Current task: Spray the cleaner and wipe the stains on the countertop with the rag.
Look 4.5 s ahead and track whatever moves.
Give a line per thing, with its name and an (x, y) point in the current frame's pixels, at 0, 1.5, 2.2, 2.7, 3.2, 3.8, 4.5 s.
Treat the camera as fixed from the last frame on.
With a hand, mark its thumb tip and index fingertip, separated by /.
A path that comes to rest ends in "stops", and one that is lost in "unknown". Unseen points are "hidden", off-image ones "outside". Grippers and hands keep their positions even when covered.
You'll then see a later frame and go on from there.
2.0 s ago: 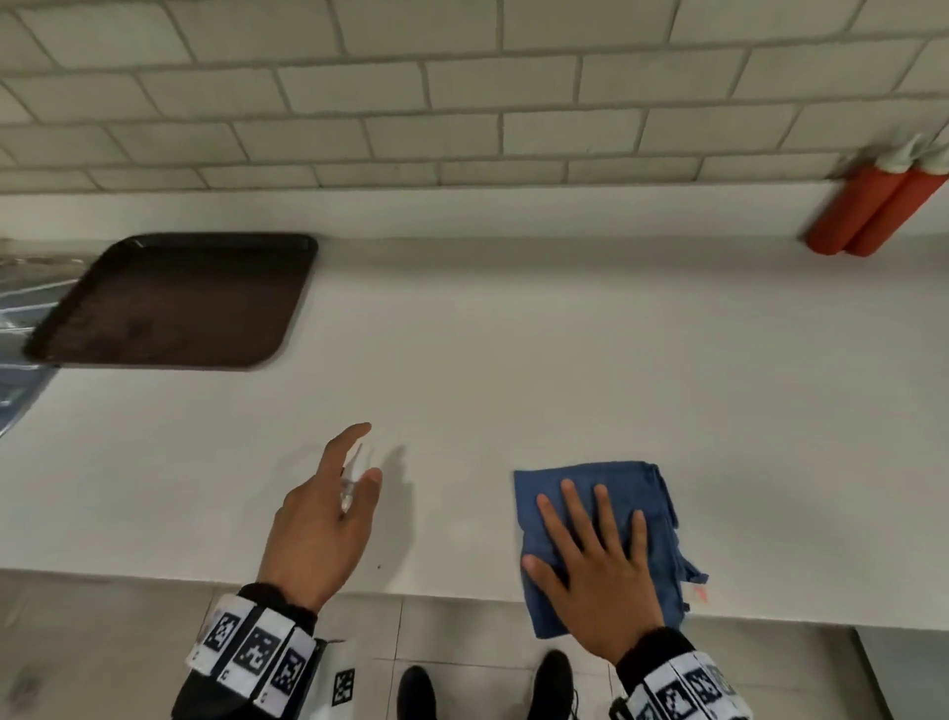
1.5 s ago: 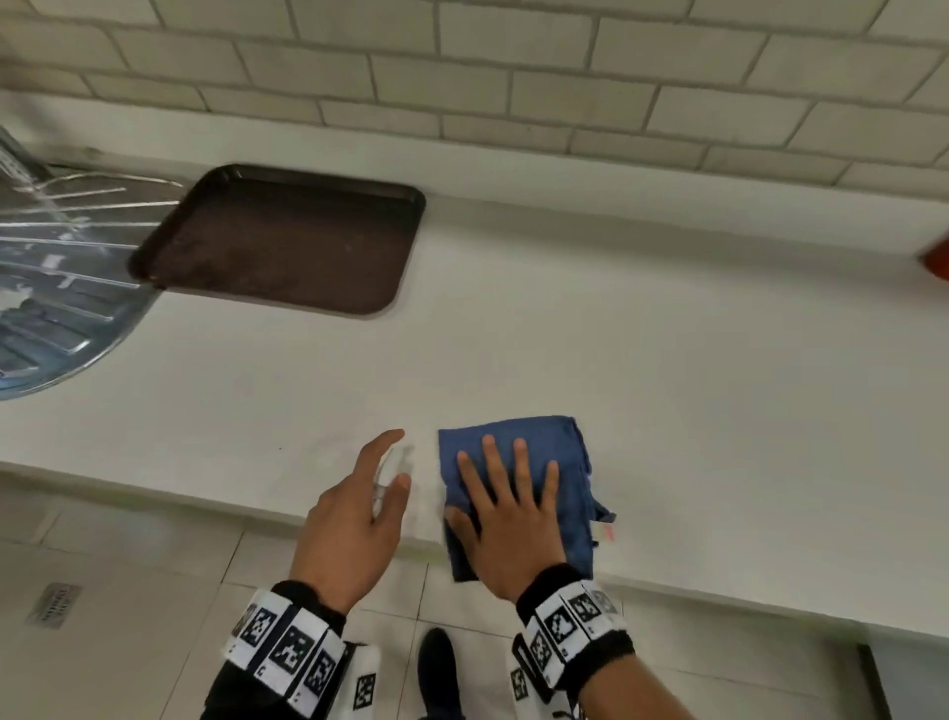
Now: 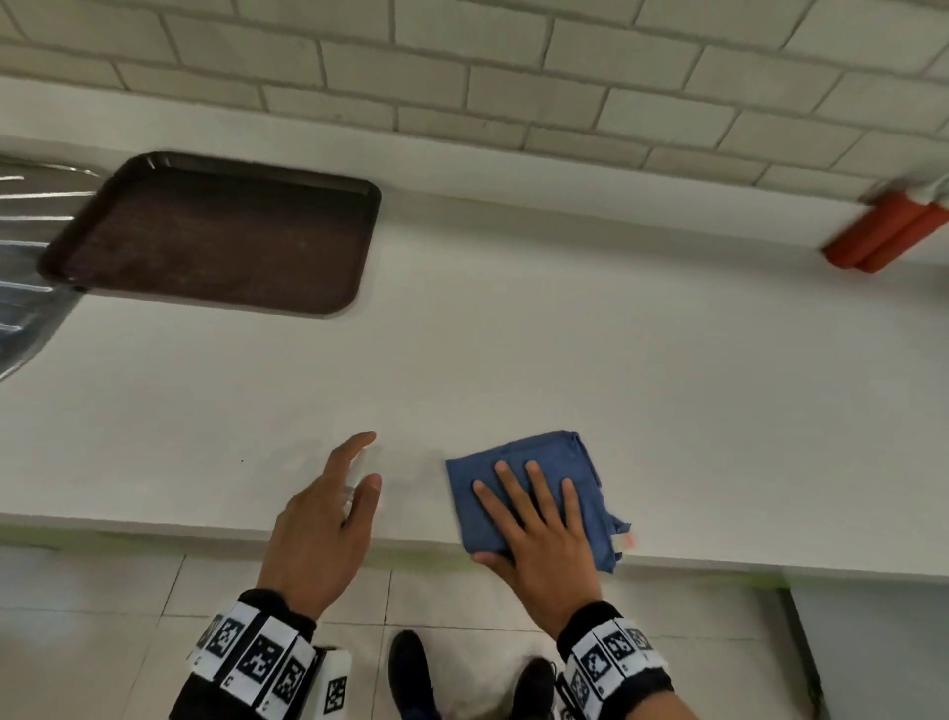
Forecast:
blue rag: (532, 502) (907, 447) (633, 297) (614, 278) (540, 353) (731, 343) (734, 374)
small clear spray bottle: (351, 487) (759, 327) (537, 246) (471, 232) (441, 215) (551, 236) (664, 322)
left hand: (376, 477)/(374, 431) (712, 330)/(714, 307) (527, 266)/(530, 247) (473, 262)/(471, 245) (446, 235)/(448, 207) (543, 254)/(542, 225) (631, 336)/(620, 314)
right hand: (476, 558)/(485, 489) (807, 440)/(778, 404) (567, 306)/(580, 285) (556, 292)/(575, 270) (479, 390)/(491, 366) (657, 357)/(669, 333) (708, 348)/(710, 352)

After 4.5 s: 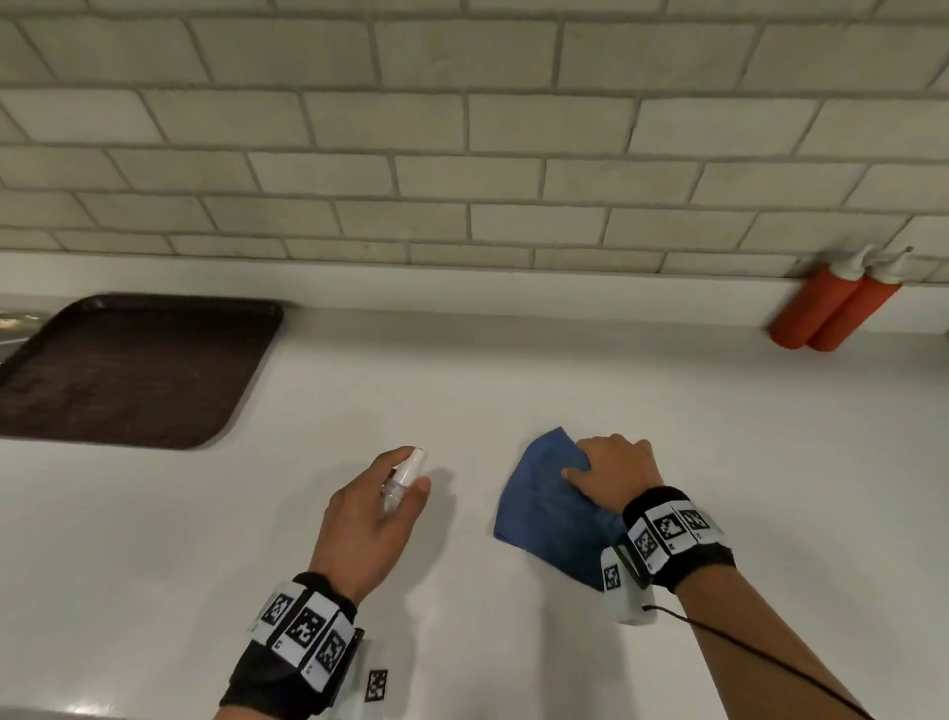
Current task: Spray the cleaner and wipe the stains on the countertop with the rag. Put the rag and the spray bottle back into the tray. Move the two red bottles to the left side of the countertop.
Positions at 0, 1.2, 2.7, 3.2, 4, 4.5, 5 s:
blue rag: (559, 509) (244, 394) (225, 374) (213, 352) stops
small clear spray bottle: (399, 484) (8, 393) (71, 299) outside hidden hidden hidden
left hand: (421, 480)/(416, 454) (75, 390)/(79, 367) (102, 306)/(99, 297) (126, 394)/(111, 348) unknown
right hand: (568, 463)/(579, 464) (132, 327)/(149, 323) (219, 347)/(240, 336) (212, 423)/(217, 414) unknown

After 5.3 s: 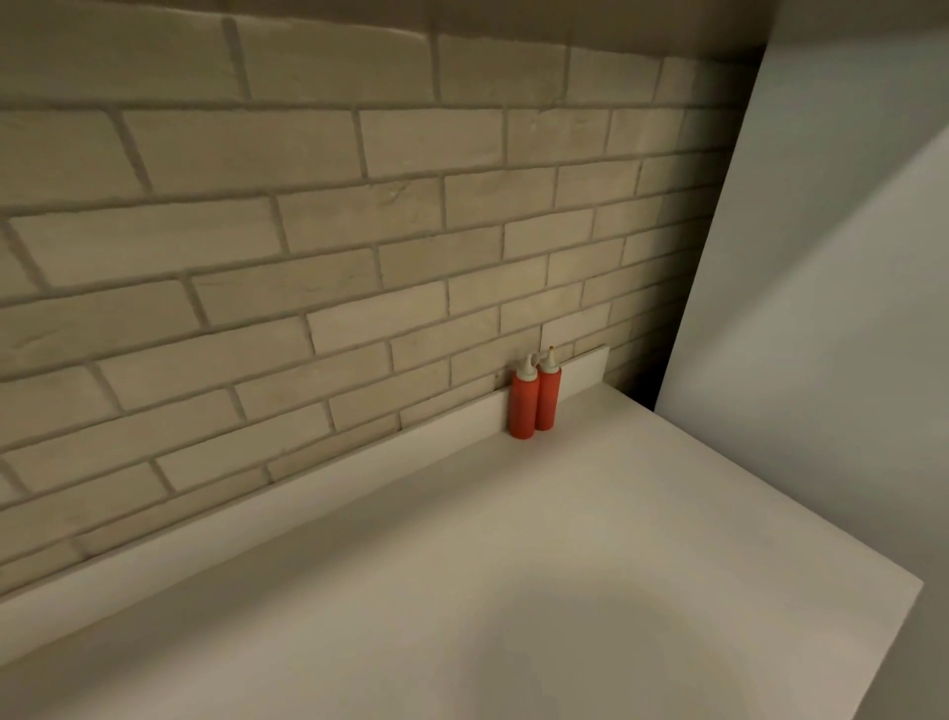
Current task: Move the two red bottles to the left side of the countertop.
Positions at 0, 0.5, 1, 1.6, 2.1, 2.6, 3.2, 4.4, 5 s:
red squeeze bottle with looped cap: (523, 402) (523, 402) (523, 402) (521, 399) (512, 404) (511, 408) (465, 505) (95, 715) (129, 583)
red squeeze bottle with red tip: (547, 395) (547, 395) (547, 395) (543, 390) (536, 393) (562, 390) (558, 449) (201, 633) (188, 562)

